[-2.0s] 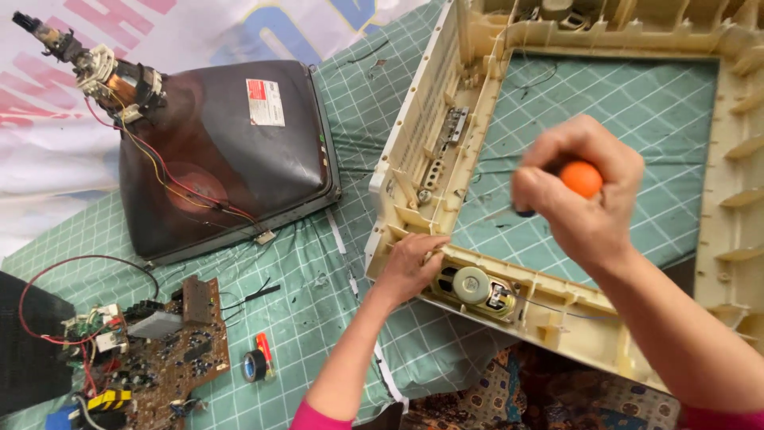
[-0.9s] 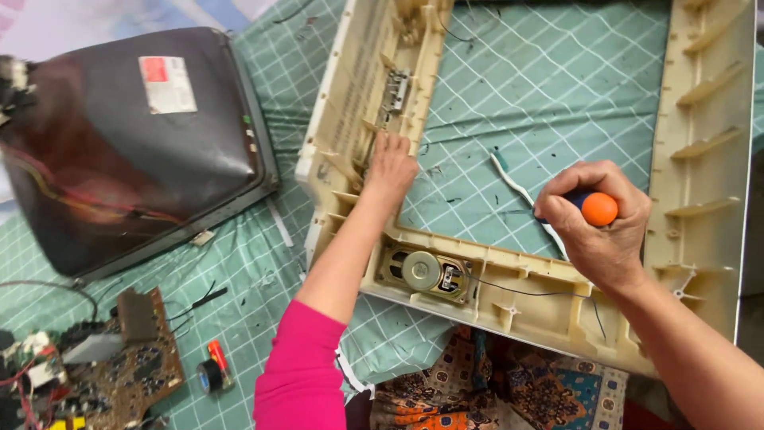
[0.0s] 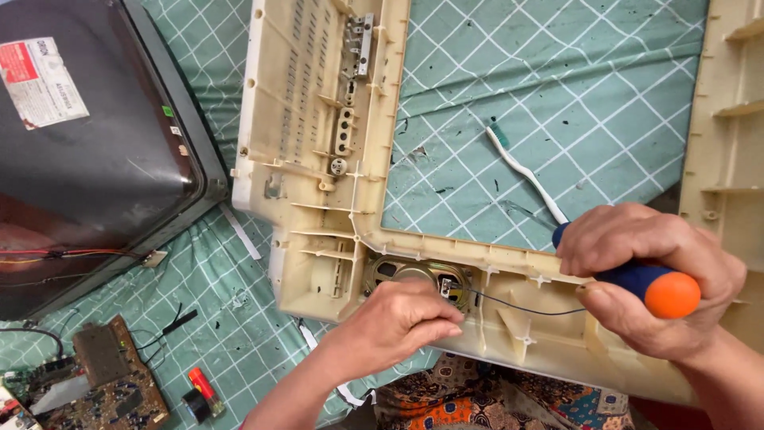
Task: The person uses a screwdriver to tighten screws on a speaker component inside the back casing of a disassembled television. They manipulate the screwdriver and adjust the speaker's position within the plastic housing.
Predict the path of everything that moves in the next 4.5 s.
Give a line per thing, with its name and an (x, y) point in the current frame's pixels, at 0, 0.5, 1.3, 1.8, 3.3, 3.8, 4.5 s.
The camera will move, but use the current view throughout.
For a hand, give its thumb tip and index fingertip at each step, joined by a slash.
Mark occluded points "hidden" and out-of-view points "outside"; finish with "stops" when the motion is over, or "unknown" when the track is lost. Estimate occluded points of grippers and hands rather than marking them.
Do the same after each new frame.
blue and orange screwdriver: (623, 275) (604, 256) (734, 230) (705, 237) (705, 245) (703, 247) (703, 271)
left hand: (460, 331)/(461, 319) (454, 256)/(454, 242) (403, 238)/(405, 221) (405, 240)/(410, 227) (404, 237)/(415, 226) (400, 234)/(410, 224) (384, 228)/(389, 214)
right hand: (582, 286)/(595, 262) (554, 265)/(582, 236) outside outside outside outside outside

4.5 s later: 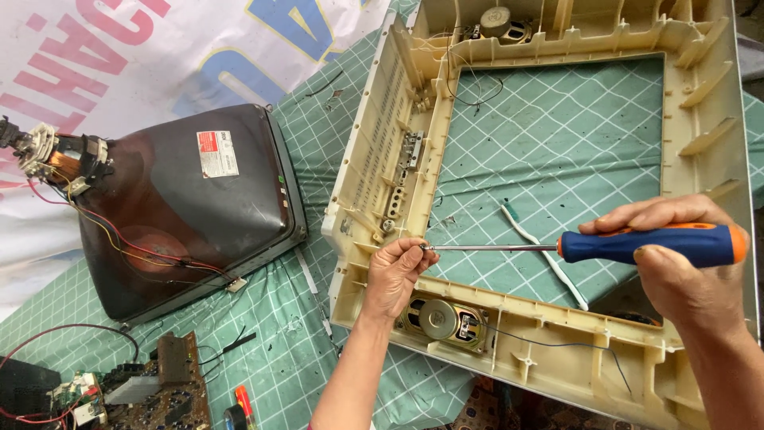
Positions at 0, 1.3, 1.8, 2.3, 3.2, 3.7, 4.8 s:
blue and orange screwdriver: (603, 247) (608, 255) (576, 285) (555, 295) (551, 305) (550, 306) (543, 306)
left hand: (419, 251)/(424, 244) (472, 293)/(482, 283) (484, 338)/(479, 330) (476, 322)/(458, 334) (480, 333)/(468, 333) (470, 330)/(472, 332) (459, 324)/(459, 333)
right hand: (641, 245)/(637, 226) (642, 235)/(636, 218) (589, 300)/(574, 265) (549, 319)/(535, 281) (545, 333)/(527, 289) (548, 333)/(528, 293) (537, 336)/(522, 293)

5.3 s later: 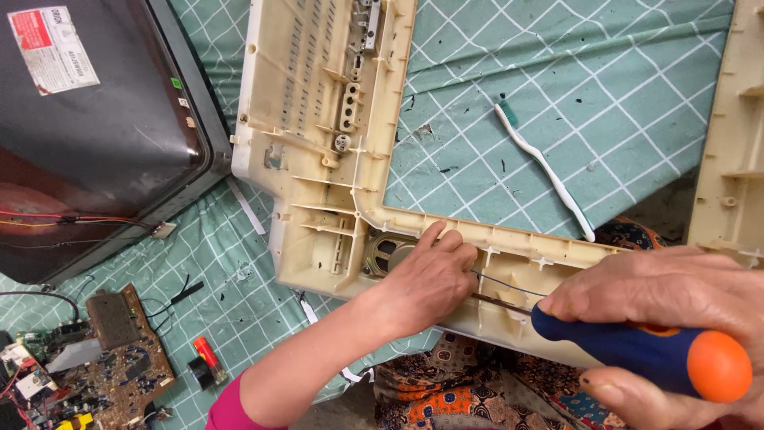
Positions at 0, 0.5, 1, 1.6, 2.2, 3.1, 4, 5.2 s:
blue and orange screwdriver: (597, 337) (597, 347) (588, 355) (599, 357) (592, 361) (569, 371) (640, 361) (658, 361)
left hand: (452, 283)/(450, 293) (445, 280)/(453, 290) (447, 280)/(452, 288) (448, 281)/(448, 290) (450, 284)/(458, 293) (449, 283)/(457, 292) (452, 291)/(452, 284) (408, 236)/(422, 216)
right hand: (589, 389)/(558, 305) (584, 399)/(559, 315) (572, 402)/(547, 324) (606, 409)/(572, 327) (586, 415)/(557, 331) (540, 411)/(538, 338) outside/(705, 361) outside

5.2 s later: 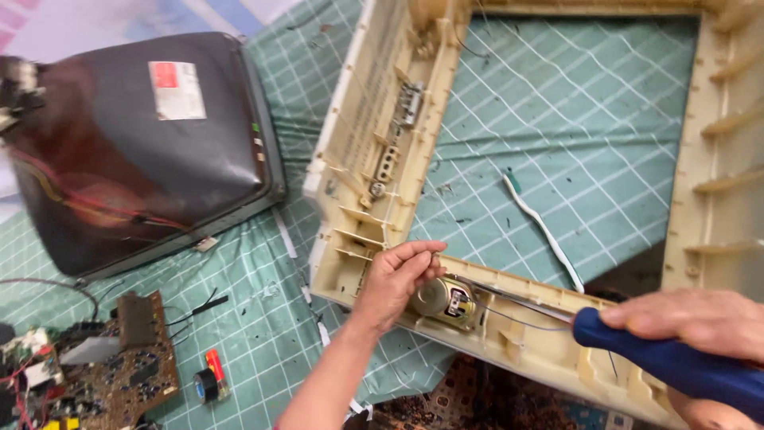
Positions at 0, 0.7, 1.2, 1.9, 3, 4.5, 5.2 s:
blue and orange screwdriver: (621, 339) (627, 311) (630, 303) (657, 254) (602, 320) (570, 321) (567, 324)
small metal screw: (434, 259) (425, 261) (434, 265) (462, 275) hidden hidden hidden
left hand: (431, 259)/(443, 246) (419, 264)/(424, 258) (426, 266)/(432, 262) (457, 284)/(465, 264) (474, 303)/(448, 322) (448, 314)/(452, 321) (451, 308)/(457, 316)
right hand: (716, 415)/(693, 332) (723, 344)/(724, 298) outside/(721, 277) outside/(732, 204) (608, 371)/(573, 296) (567, 371)/(546, 297) (574, 363)/(549, 299)

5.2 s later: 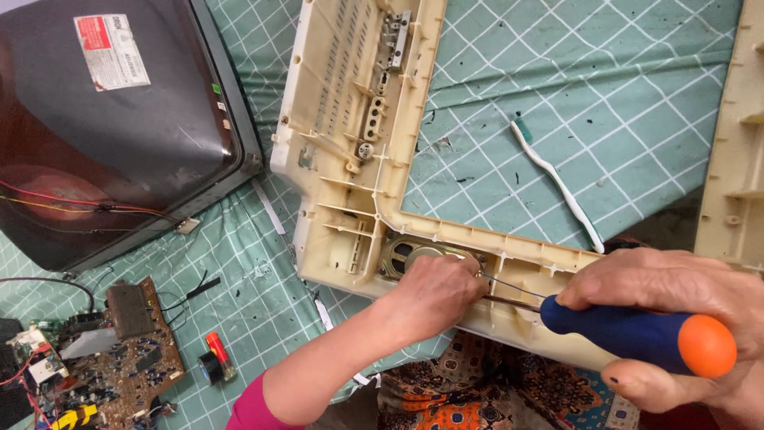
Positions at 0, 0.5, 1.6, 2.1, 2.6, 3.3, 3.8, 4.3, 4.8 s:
blue and orange screwdriver: (599, 326) (603, 338) (598, 344) (630, 347) (641, 322) (566, 291) (582, 303) (585, 308) (563, 339)
left hand: (456, 285)/(464, 293) (460, 284)/(459, 289) (456, 286)/(460, 294) (459, 291)/(461, 292) (451, 281)/(451, 277) (489, 335)/(453, 315) (456, 360)/(464, 324) (471, 331)/(456, 318) (455, 323)/(449, 319)
right hand: (608, 377)/(576, 293) (609, 398)/(571, 307) (588, 390)/(568, 308) (654, 415)/(592, 312) (663, 392)/(627, 292) (547, 331)/(542, 278) (563, 335)/(561, 283) (571, 336)/(560, 287) (528, 370)/(533, 315)

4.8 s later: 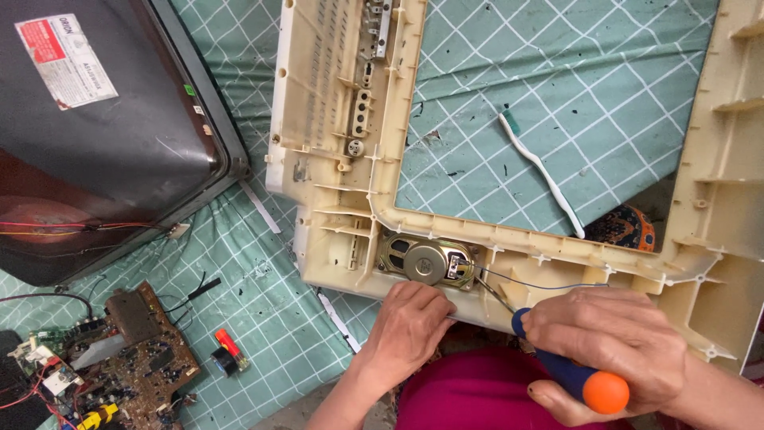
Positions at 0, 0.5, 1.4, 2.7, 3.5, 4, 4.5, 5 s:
blue and orange screwdriver: (555, 360) (540, 357) (608, 317) (557, 345) (547, 340) (542, 342) (547, 341) (565, 321)
left hand: (453, 318)/(447, 315) (472, 333)/(456, 299) (474, 330)/(458, 279) (477, 296)/(459, 246) (467, 284)/(459, 243) stops
right hand: (526, 387)/(529, 337) (515, 386)/(520, 336) (612, 339)/(596, 286) (528, 367)/(536, 322) (520, 360)/(527, 318) (516, 358)/(522, 318) (523, 369)/(528, 314) (526, 337)/(534, 318)

